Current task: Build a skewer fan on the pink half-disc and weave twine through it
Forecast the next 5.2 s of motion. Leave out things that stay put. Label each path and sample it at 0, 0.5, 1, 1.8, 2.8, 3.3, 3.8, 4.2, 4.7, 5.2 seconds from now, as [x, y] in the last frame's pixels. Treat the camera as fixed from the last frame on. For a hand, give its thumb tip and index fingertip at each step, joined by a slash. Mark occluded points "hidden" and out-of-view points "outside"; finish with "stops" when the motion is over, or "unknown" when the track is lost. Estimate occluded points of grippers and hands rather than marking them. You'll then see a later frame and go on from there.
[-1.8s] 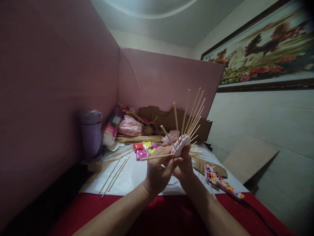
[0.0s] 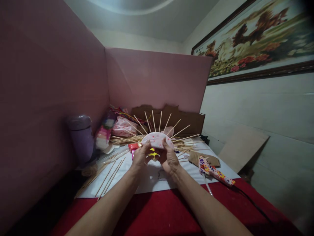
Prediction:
left hand: [151, 141]/[152, 144] [144, 137]/[152, 142] [149, 139]/[155, 142] [150, 139]/[153, 145] [153, 146]/[153, 163] [147, 140]/[151, 156] [154, 143]/[155, 161] [154, 146]/[154, 161] [154, 145]/[155, 162] [145, 139]/[148, 150]
right hand: [164, 137]/[158, 140] [164, 140]/[163, 140] [164, 141]/[163, 139] [163, 139]/[163, 139] [166, 139]/[162, 138] [169, 138]/[157, 138] [159, 142]/[155, 145] [161, 143]/[156, 144] [160, 143]/[156, 143] [167, 140]/[154, 150]

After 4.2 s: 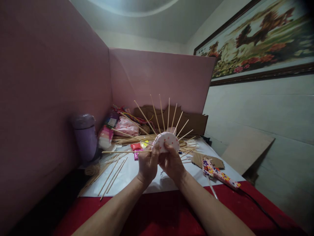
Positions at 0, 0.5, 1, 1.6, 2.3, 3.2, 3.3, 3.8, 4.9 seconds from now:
pink half-disc skewer fan: [166, 142] [166, 142] [164, 139] [160, 137] [159, 137] [162, 139] [163, 140] [164, 139] [162, 135]
left hand: [157, 146]/[157, 161] [157, 145]/[158, 162] [148, 139]/[152, 150] [147, 141]/[146, 148] [148, 142]/[146, 148] [148, 142]/[149, 149] [149, 142]/[151, 150] [149, 140]/[152, 150] [149, 136]/[151, 150]
right hand: [164, 143]/[159, 144] [164, 143]/[160, 143] [171, 140]/[157, 150] [155, 147]/[152, 148] [155, 146]/[151, 148] [171, 139]/[169, 150] [173, 138]/[170, 151] [177, 139]/[170, 151] [178, 135]/[176, 149]

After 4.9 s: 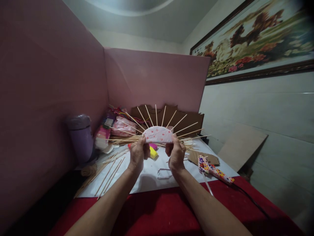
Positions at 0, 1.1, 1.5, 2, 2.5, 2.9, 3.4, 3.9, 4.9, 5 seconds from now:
left hand: [145, 135]/[147, 149] [146, 136]/[150, 157] [148, 137]/[151, 158] [145, 136]/[149, 156] [143, 135]/[147, 154] stops

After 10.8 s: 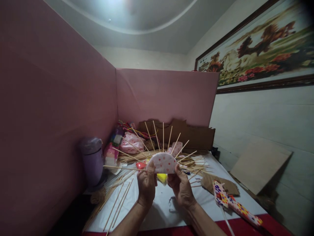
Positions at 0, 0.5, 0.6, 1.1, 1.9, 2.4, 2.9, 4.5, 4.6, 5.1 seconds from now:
right hand: [176, 164]/[173, 172] [177, 164]/[173, 171] [177, 164]/[173, 172] [178, 164]/[173, 169] stops

